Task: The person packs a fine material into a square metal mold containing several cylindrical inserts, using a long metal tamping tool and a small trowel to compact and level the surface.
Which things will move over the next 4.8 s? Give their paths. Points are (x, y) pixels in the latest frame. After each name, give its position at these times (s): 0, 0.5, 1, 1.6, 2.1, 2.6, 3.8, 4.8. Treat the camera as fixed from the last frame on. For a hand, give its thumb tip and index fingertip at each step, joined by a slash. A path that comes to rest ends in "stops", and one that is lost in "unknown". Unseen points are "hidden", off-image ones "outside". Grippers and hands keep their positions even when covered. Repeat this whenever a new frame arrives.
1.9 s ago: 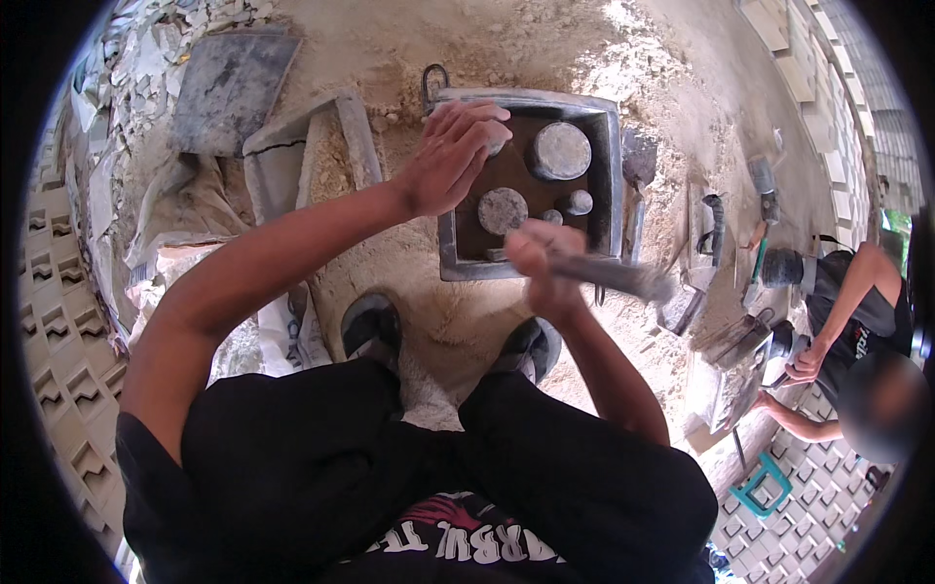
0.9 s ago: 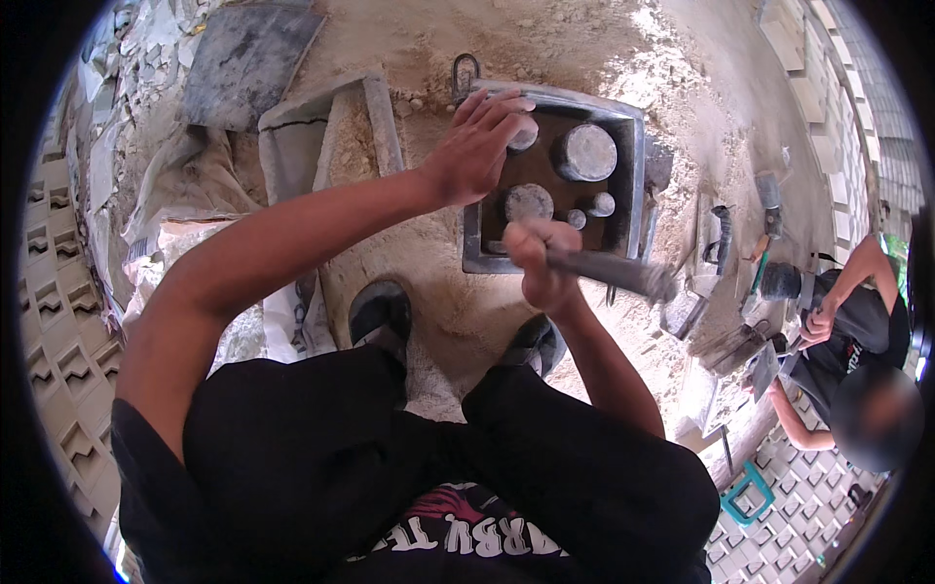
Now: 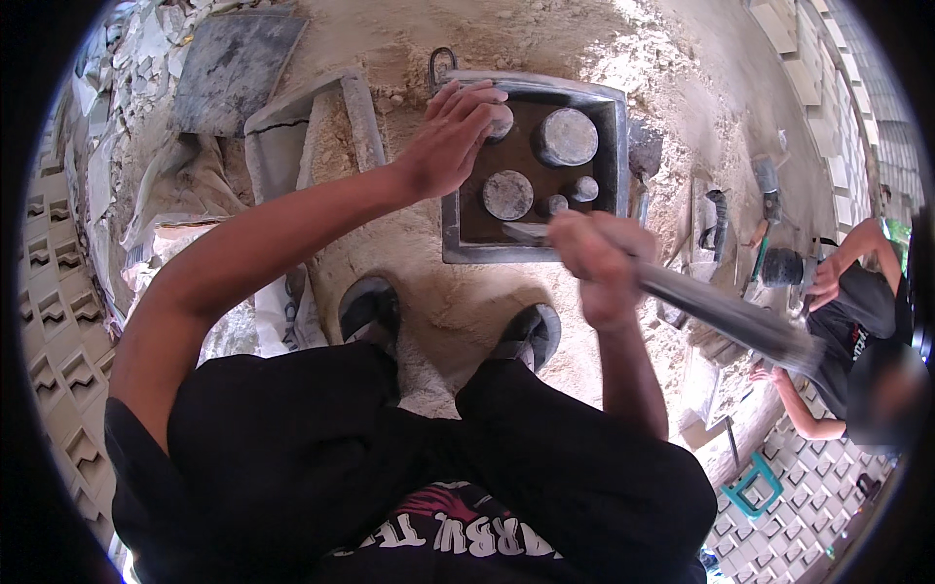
long metal tamping tool: (646, 277) (660, 277) (570, 247) (610, 274) (664, 274) (619, 238) (698, 238) (655, 241)
left hand: (486, 127)/(504, 118) (490, 140)/(508, 123) (497, 146)/(510, 122) (491, 139)/(513, 118) (503, 208)/(532, 182) (503, 217)/(531, 174) (506, 221)/(535, 182) (518, 225)/(561, 194)
right hand: (578, 227)/(582, 263) (599, 228)/(598, 267) (529, 217)/(534, 246) (545, 213)/(559, 262) (609, 232)/(613, 267) (605, 203)/(593, 211) (665, 173)/(652, 218) (625, 197)/(618, 230)

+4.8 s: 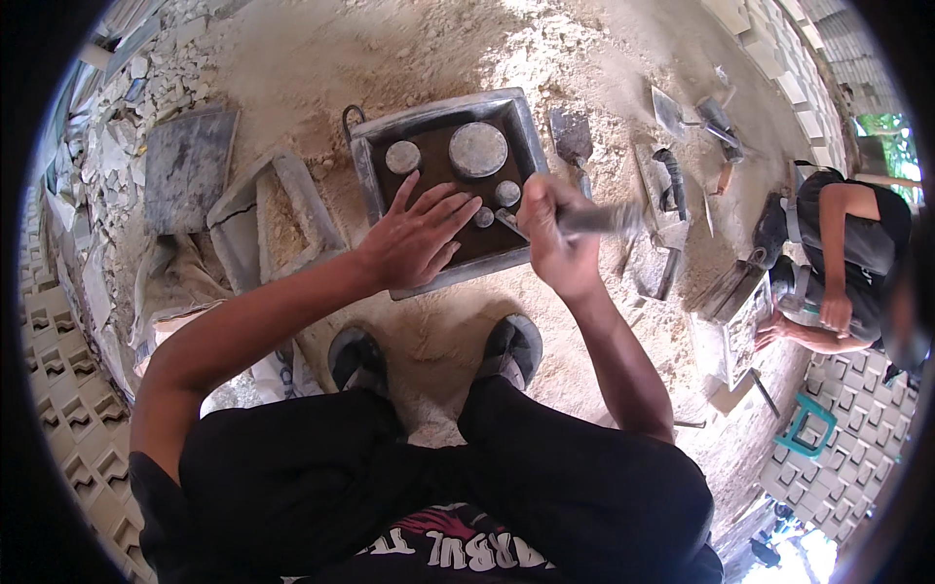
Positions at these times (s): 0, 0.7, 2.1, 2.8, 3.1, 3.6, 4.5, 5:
long metal tamping tool: (570, 220) (527, 137) (536, 127) (471, 77) (442, 71) (458, 55) (501, 67) (496, 77)
left hand: (454, 247)/(482, 206) (426, 211)/(434, 179) (402, 195)/(412, 152) (395, 162)/(412, 134) (398, 159)/(399, 110) (382, 148)/(400, 108) (402, 146)/(406, 114) (380, 144)/(368, 118)
right hand: (521, 189)/(529, 222) (445, 114)/(460, 154) (486, 87)/(486, 145) (429, 56)/(445, 102) (390, 48)/(416, 94) (420, 23)/(432, 71) (484, 18)/(509, 50) (453, 55)/(466, 85)

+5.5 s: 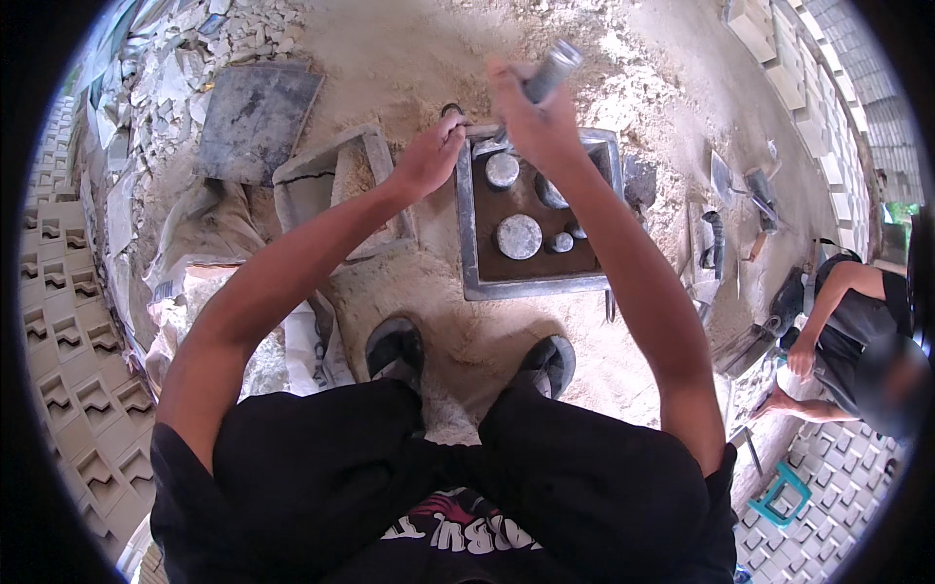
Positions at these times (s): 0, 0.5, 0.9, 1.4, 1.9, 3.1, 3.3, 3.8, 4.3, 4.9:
long metal tamping tool: (535, 92) (590, 101) (585, 125) (562, 171) (531, 222) (542, 136) (639, 173) (691, 248) (679, 289) (679, 289)
small dark-bladed trowel: (640, 196) (640, 196) (640, 196) (640, 196) (640, 196) (640, 196) (640, 196) (640, 196) (640, 196) (663, 200)
left hand: (461, 129)/(464, 126) (463, 131)/(466, 127) (464, 130)/(464, 126) (466, 128)/(466, 124) (465, 129)/(465, 126) (465, 130)/(469, 125) (457, 120)/(460, 119) (574, 162)/(579, 143) (533, 193)/(549, 150) (571, 205)/(598, 171)
right hand: (499, 55)/(498, 90) (554, 54)/(563, 100) (563, 97)/(576, 128) (517, 146)/(515, 170) (485, 223)/(505, 235) (487, 129)/(488, 153) (587, 137)/(601, 190) (691, 149)/(681, 209) (629, 226)/(626, 241) (636, 237)/(657, 231)

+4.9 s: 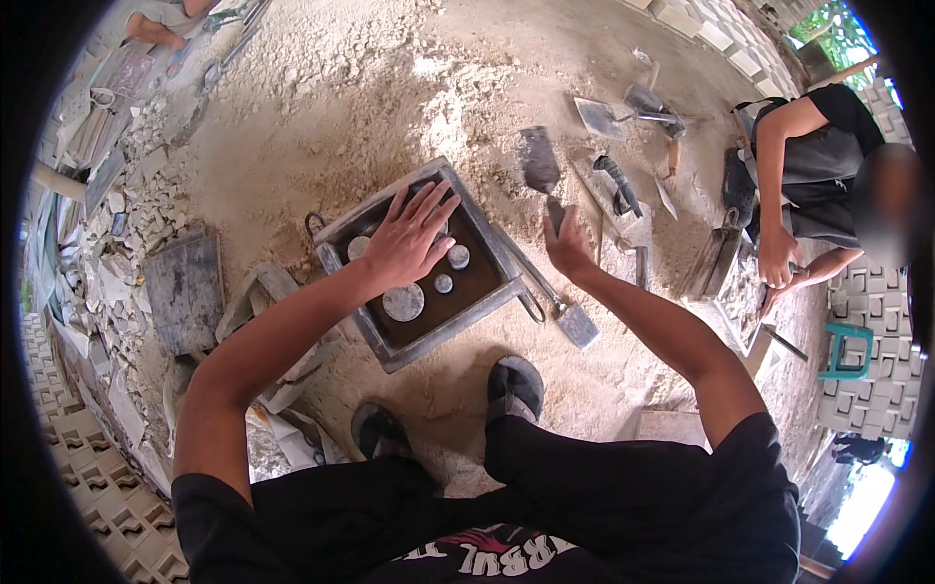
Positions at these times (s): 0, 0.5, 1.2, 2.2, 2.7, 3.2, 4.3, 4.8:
small dark-bladed trowel: (545, 180) (516, 181) (497, 195) (577, 205) (497, 159) stops
left hand: (448, 241)/(455, 198) (400, 232)/(406, 188) (453, 150)/(442, 121) (444, 180)/(443, 145) (429, 178)/(427, 159) (371, 143)/(390, 144) (412, 188)/(409, 182) (386, 135)/(411, 133)
right hand: (543, 227)/(563, 208) (512, 211)/(533, 194) (516, 243)/(533, 240) (582, 238)/(599, 233) (499, 180)/(515, 179) (520, 179)/(521, 191) (503, 177)/(519, 184) (516, 175)/(520, 189)

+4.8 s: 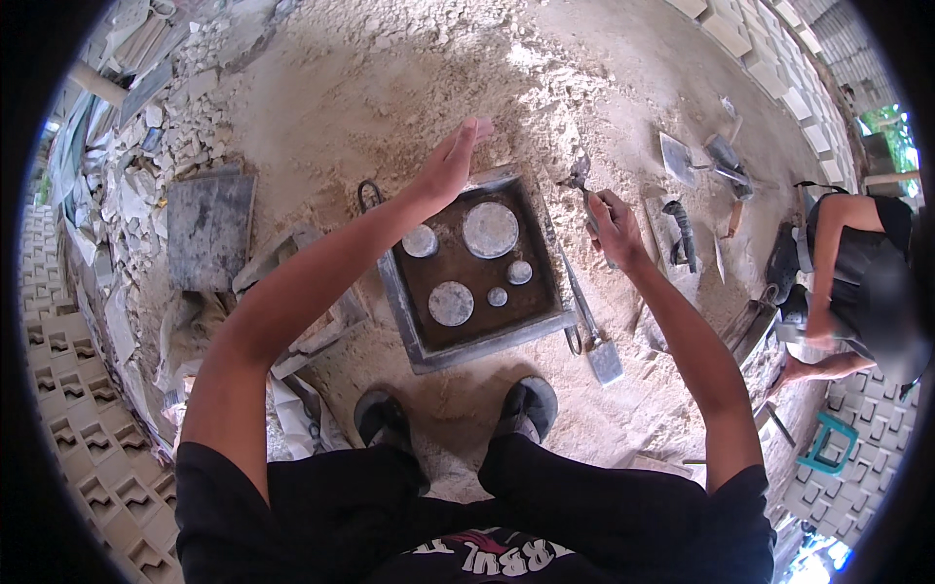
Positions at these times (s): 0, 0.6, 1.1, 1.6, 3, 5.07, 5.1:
small dark-bladed trowel: (580, 178) (573, 170) (594, 190) (553, 209) (605, 202) (536, 244) (527, 261)
left hand: (470, 120)/(492, 123) (460, 205)/(468, 173) (469, 217)/(481, 176) (442, 186)/(462, 171) (465, 252)/(485, 213) (423, 176)/(439, 150) (427, 179)/(445, 151)
right hand: (589, 198)/(587, 211) (576, 192)/(589, 201) (598, 206)/(593, 228) (579, 251)/(591, 244) (610, 239)/(619, 241) (539, 302)/(542, 312) (524, 321)/(532, 325)

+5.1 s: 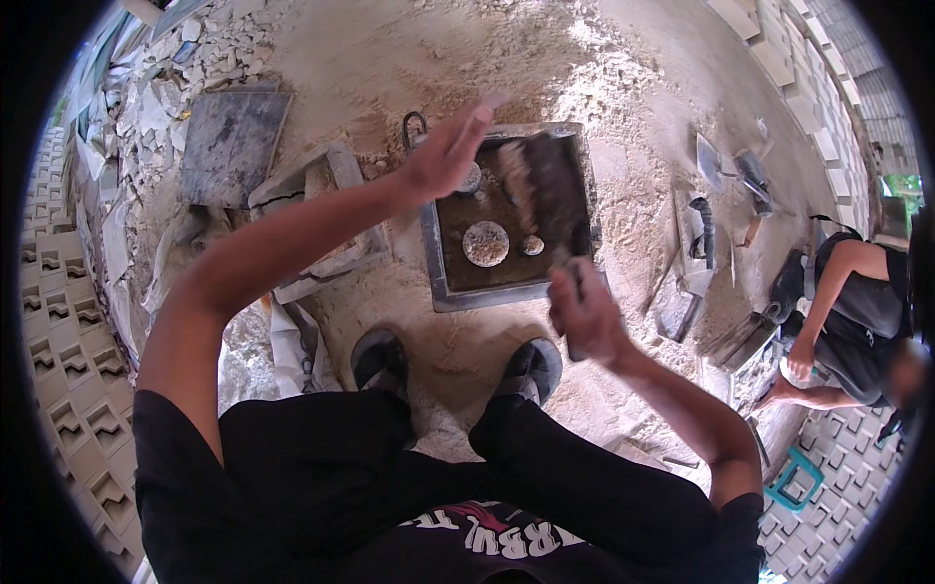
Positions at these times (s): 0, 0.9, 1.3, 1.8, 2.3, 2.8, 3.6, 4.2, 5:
small dark-bladed trowel: (561, 219) (635, 169) (643, 174) stops
left hand: (487, 113)/(502, 95) (547, 216)/(551, 153) (561, 243)/(578, 186) (530, 194)/(551, 150) (518, 158)/(528, 115) (480, 139)/(470, 116) unknown
right hand: (554, 274)/(557, 283) (623, 180)/(641, 170) (606, 184)/(621, 164) (554, 237)/(582, 187) (536, 160)/(556, 116) (570, 144)/(581, 128) unknown

